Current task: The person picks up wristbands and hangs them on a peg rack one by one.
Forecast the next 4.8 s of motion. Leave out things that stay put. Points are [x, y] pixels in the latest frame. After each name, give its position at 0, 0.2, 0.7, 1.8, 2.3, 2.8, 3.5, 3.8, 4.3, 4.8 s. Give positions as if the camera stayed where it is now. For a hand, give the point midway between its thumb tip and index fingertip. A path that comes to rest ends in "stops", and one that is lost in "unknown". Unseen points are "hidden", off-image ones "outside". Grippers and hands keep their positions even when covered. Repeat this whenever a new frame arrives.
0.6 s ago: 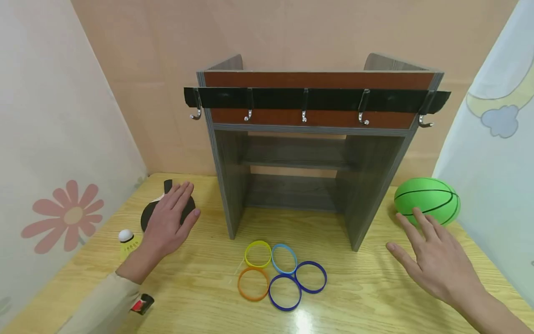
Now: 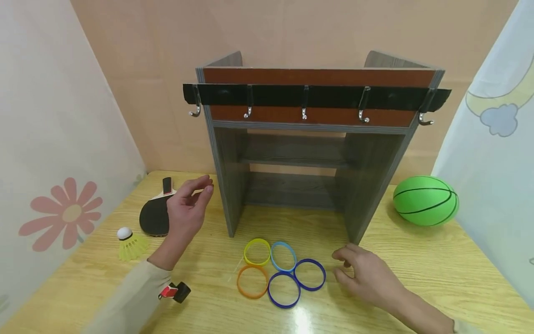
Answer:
dark blue wristband: [310, 275] [310, 275] [310, 275] [323, 247] [307, 205] [271, 177] [203, 141] [196, 126] [206, 131] [198, 132]
left hand: [211, 185] [213, 182] [217, 179] stops
right hand: [340, 268] [325, 272] [324, 274] [346, 253] [331, 218] [296, 190] [235, 153] [225, 141] [229, 144] [241, 155]

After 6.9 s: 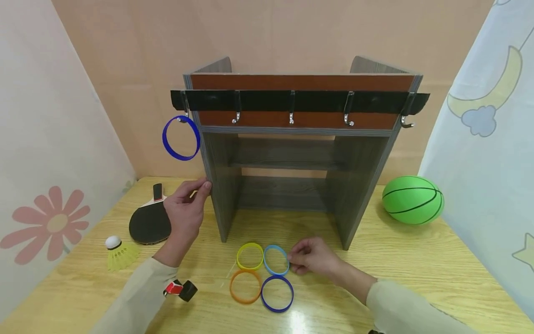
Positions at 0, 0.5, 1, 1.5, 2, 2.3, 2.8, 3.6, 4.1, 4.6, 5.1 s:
light blue wristband: [276, 261] [276, 261] [277, 260] [278, 258] [285, 253] [290, 242] [290, 222] [270, 195] [249, 169] [240, 139] [240, 140]
right hand: [293, 261] [290, 260] [288, 263] [292, 258] [302, 255] [310, 249] [310, 233] [292, 209] [273, 183] [262, 153] [262, 150]

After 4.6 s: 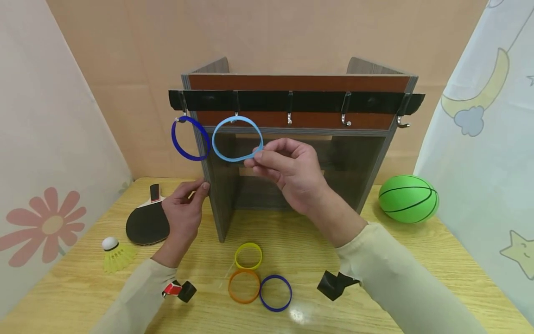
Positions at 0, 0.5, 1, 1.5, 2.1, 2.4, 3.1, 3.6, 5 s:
dark blue wristband: [275, 293] [275, 293] [275, 293] [275, 293] [275, 293] [275, 293] [275, 293] [277, 293] [290, 228]
right hand: [261, 153] [260, 150] [262, 167] [279, 215] [294, 255] [294, 276] [288, 285] [288, 287] [313, 243]

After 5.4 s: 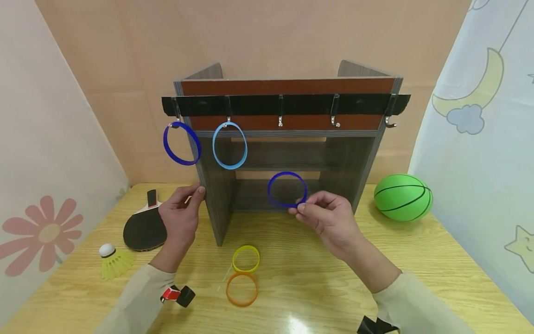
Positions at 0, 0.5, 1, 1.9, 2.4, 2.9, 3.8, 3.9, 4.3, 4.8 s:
dark blue wristband: [287, 190] [282, 148] [281, 139] stops
right hand: [308, 209] [299, 172] [296, 162] [290, 187] [277, 242] [271, 277] [260, 286] [259, 287] stops

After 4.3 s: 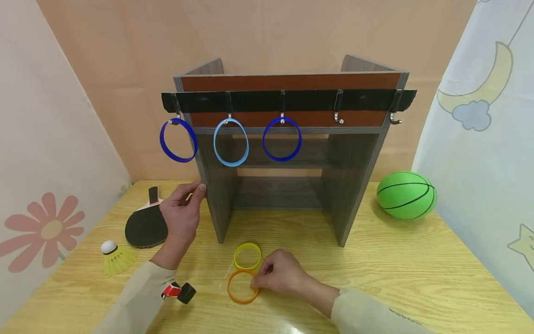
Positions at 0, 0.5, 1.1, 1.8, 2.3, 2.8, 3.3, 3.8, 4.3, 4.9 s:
orange wristband: [243, 287] [246, 288] [259, 297] [291, 289] [300, 255] [315, 213] [328, 173] [341, 138] [337, 138] [334, 140]
right hand: [258, 288] [261, 289] [276, 296] [313, 291] [326, 262] [345, 225] [357, 192] [364, 159] [356, 158] [342, 174]

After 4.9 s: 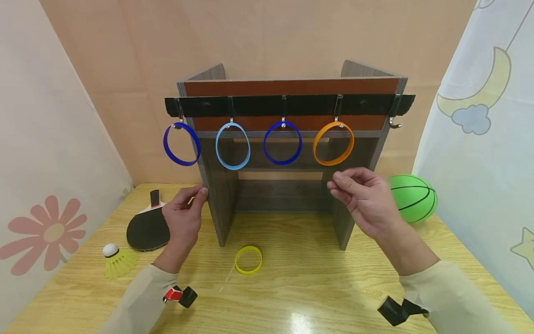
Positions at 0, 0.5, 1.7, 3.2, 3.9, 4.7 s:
yellow wristband: [248, 260] [248, 260] [248, 259] [277, 268] [306, 236] [365, 175]
right hand: [343, 177] [308, 226] [261, 258] [296, 268] [332, 247] [391, 195]

